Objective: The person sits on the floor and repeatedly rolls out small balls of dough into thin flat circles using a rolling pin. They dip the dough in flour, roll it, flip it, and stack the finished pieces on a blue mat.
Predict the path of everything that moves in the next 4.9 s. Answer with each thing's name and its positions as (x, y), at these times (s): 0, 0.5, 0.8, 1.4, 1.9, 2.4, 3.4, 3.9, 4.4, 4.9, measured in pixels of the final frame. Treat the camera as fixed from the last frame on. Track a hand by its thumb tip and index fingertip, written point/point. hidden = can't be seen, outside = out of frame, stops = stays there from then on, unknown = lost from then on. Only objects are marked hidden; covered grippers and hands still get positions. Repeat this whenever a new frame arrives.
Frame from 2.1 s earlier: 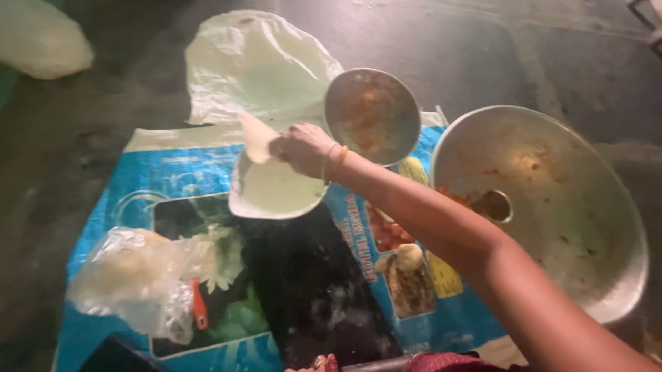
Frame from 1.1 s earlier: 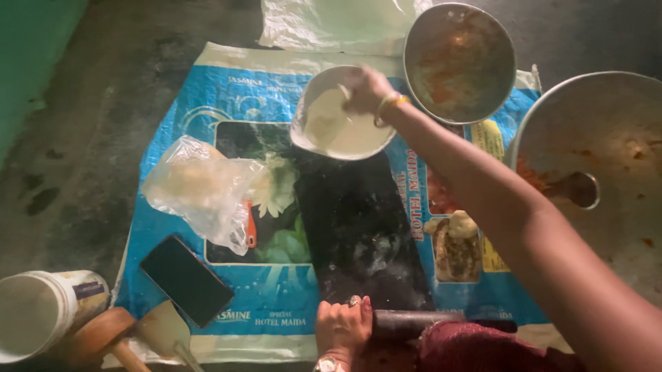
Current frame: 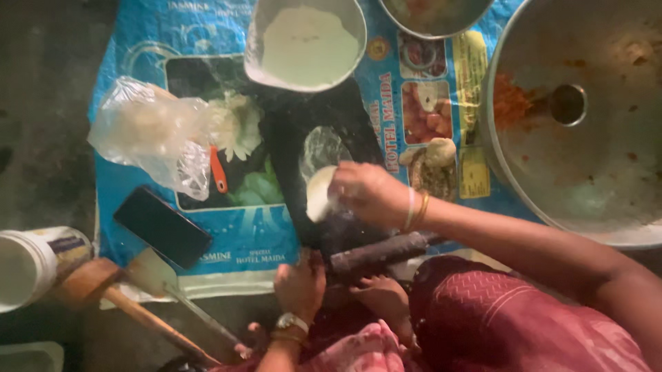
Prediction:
flattened dough sheet: (323, 193) (333, 181) (333, 181) (333, 181) (333, 181) (333, 181) (333, 181) (333, 181) (332, 191) (344, 168)
dark rolling pin: (379, 254) (375, 261) (362, 188) (349, 165) (325, 143) (335, 178) (352, 251) (333, 199) (375, 291) (370, 292)
left hand: (320, 255)/(312, 258) (313, 255)/(303, 253) (302, 157)/(286, 137) (291, 136)/(280, 111) (262, 131)/(246, 117) (279, 183)/(265, 163) (294, 223)/(288, 231) (275, 184)/(270, 196) (338, 289)/(331, 303) (321, 296)/(322, 299)
right hand: (350, 205)/(345, 198) (425, 243)/(422, 232) (426, 157)/(426, 129) (411, 150)/(407, 122) (389, 119)/(380, 97) (391, 155)/(390, 137) (404, 226)/(394, 202) (391, 176)/(374, 154) (341, 161)/(335, 137) (339, 130)/(337, 127)

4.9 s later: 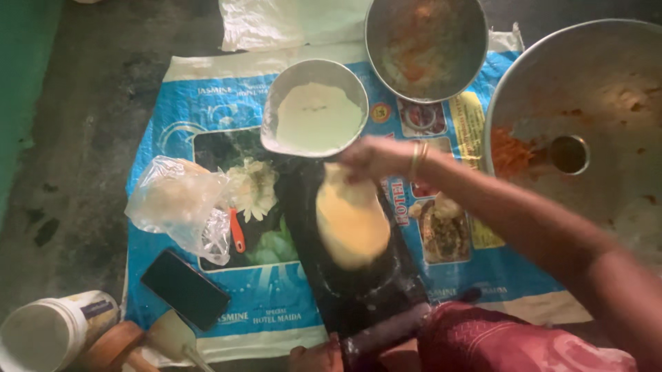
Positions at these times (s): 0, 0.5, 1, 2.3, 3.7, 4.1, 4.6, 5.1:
flattened dough sheet: (352, 217) (307, 118) (326, 191) (359, 239) stops
dark rolling pin: (386, 333) (388, 330) (404, 312) (396, 236) (350, 222) (332, 197) (368, 308) (379, 332)
left hand: (337, 339)/(338, 341) (342, 330)/(336, 340) (356, 315)/(351, 337) (366, 200)/(357, 177) (302, 230)/(292, 220) (279, 209)/(274, 221) (319, 315)/(316, 336) (276, 264)/(221, 262)
right hand: (345, 181)/(343, 177) (330, 134)/(331, 135) (370, 235)/(353, 229) (463, 228)/(467, 223) (411, 197)/(401, 176) (392, 168)/(389, 149) (414, 253)/(397, 224) (372, 219)/(371, 184)

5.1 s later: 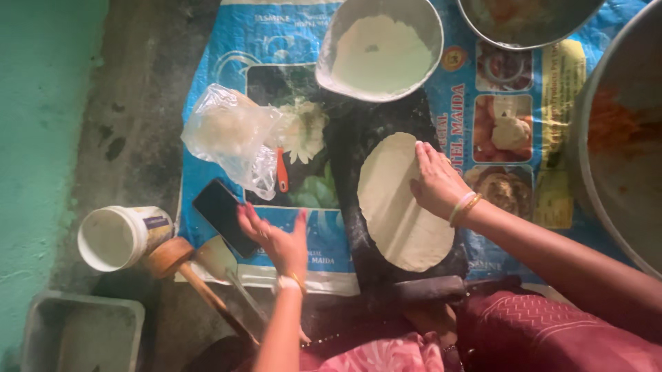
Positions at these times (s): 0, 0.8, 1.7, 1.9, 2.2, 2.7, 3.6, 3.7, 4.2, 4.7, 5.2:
flattened dough sheet: (405, 203) (405, 203) (405, 203) (394, 211) (398, 214) (396, 205) (384, 205) stops
dark rolling pin: (416, 291) (416, 291) (416, 291) (416, 291) (416, 291) (412, 307) (390, 232) (404, 269) (399, 167) (396, 210) (425, 279)
clear plastic bag of dough: (233, 134) (227, 62) (224, 78) stops
black smartphone: (224, 217) (224, 217) (174, 188) (156, 176) (164, 175) stops
left hand: (310, 216)/(256, 207) (283, 84)/(254, 62) (216, 229)/(224, 214) (230, 223)/(223, 216) (368, 328)/(364, 293) (361, 330)/(361, 317) (330, 240)/(316, 216) (344, 287)/(342, 261) (345, 166)/(330, 139) (341, 221)/(323, 195) (379, 306)/(360, 274)
right hand: (417, 185)/(423, 146) (429, 195)/(425, 162) (411, 187)/(420, 174) (413, 187)/(422, 178) (423, 184)/(408, 184) (435, 269)/(402, 258) (448, 204)/(441, 175) (463, 255)/(457, 227) (454, 111)/(451, 87) (447, 165)/(441, 139) (468, 249)/(461, 218)

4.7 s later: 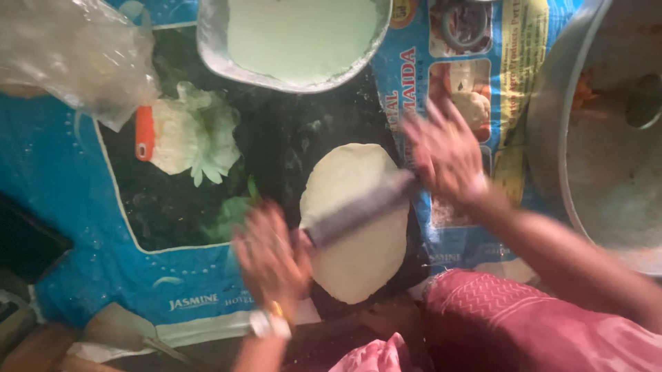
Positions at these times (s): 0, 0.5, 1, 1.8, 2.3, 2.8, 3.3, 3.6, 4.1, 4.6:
flattened dough sheet: (354, 222) (354, 222) (354, 222) (350, 218) (339, 217) (327, 215) (172, 197) (187, 190) stops
small dough ball: (474, 110) (474, 110) (474, 110) (474, 110) (474, 110) (474, 110) (474, 110) (474, 110) (492, 99) (485, 180)
dark rolling pin: (360, 208) (397, 273) (346, 220) (396, 266) stops
orange-handled knife: (145, 128) (145, 128) (145, 128) (145, 128) (144, 96) outside stops
left hand: (299, 237)/(271, 207) (355, 323)/(329, 293) (291, 258)/(270, 241) (268, 283)/(268, 283) (140, 127)/(114, 125) (122, 211)/(115, 204) outside (90, 355)/(83, 340) (243, 245)/(234, 242) (445, 194)/(461, 181)
right hand: (420, 156)/(411, 123) (443, 245)/(436, 213) (411, 188)/(387, 151) (377, 171)/(378, 135) (366, 168)/(371, 146) (358, 197)/(333, 183) (241, 253)/(190, 271) (298, 256)/(262, 243) (475, 117)/(472, 87) (505, 133)/(482, 145)

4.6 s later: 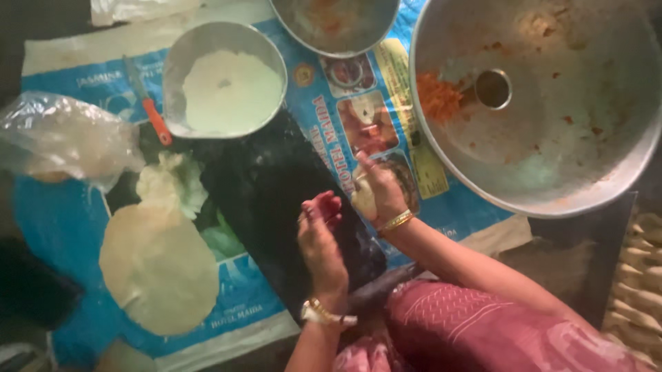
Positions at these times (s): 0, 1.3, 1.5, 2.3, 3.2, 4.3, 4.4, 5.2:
small dough ball: (365, 194) (327, 224) (325, 227) (323, 216) (323, 213) (332, 220) (323, 219) (228, 121)
left hand: (309, 207)/(330, 197) (278, 216)/(297, 212) (278, 214)/(298, 223) (268, 212)/(296, 200) (257, 213)/(283, 204) (280, 199)/(309, 209) (275, 202)/(303, 212) (141, 280)/(174, 266)
right hand: (366, 157)/(358, 169) (320, 202)/(323, 216) (300, 228)/(316, 227) (315, 210)/(321, 206) (308, 207)/(312, 203) (306, 219)/(317, 214) (299, 226)/(308, 216) (200, 103)/(214, 108)

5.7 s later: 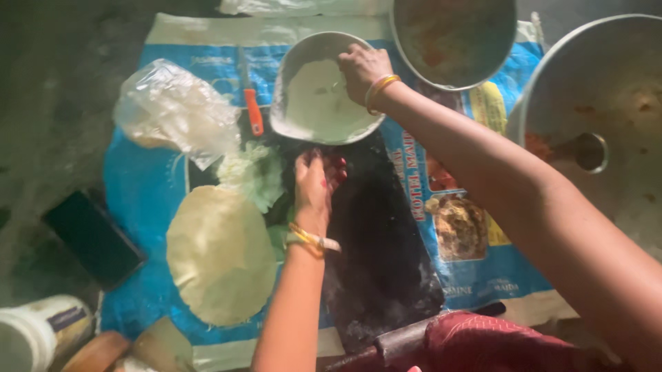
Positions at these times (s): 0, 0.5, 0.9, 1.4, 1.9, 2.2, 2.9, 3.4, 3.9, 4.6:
small dough ball: (330, 116) (340, 118) (333, 118) (327, 114) (364, 224) (369, 252) (369, 252) (369, 252) (369, 252) (340, 243)
dark rolling pin: (414, 337) (414, 337) (414, 337) (409, 333) (412, 327) (393, 306) (376, 266) (373, 273) (368, 288) (360, 295)
left hand: (317, 153)/(319, 151) (333, 136)/(335, 135) (350, 187)/(352, 182) (373, 366)/(369, 340) (348, 345)/(352, 340) (335, 325)/(342, 314) (323, 262)/(330, 227) (314, 266)/(323, 235) (312, 273)/(299, 263) (309, 301)/(301, 320)
right hand: (342, 96)/(345, 75) (335, 118)/(348, 100) (343, 121)/(338, 106) (339, 116)/(338, 98) (378, 241)/(375, 230) (431, 282)/(423, 270) (443, 241)/(439, 213) (438, 247)/(431, 222) (430, 259)/(425, 229) (383, 244)/(357, 221)

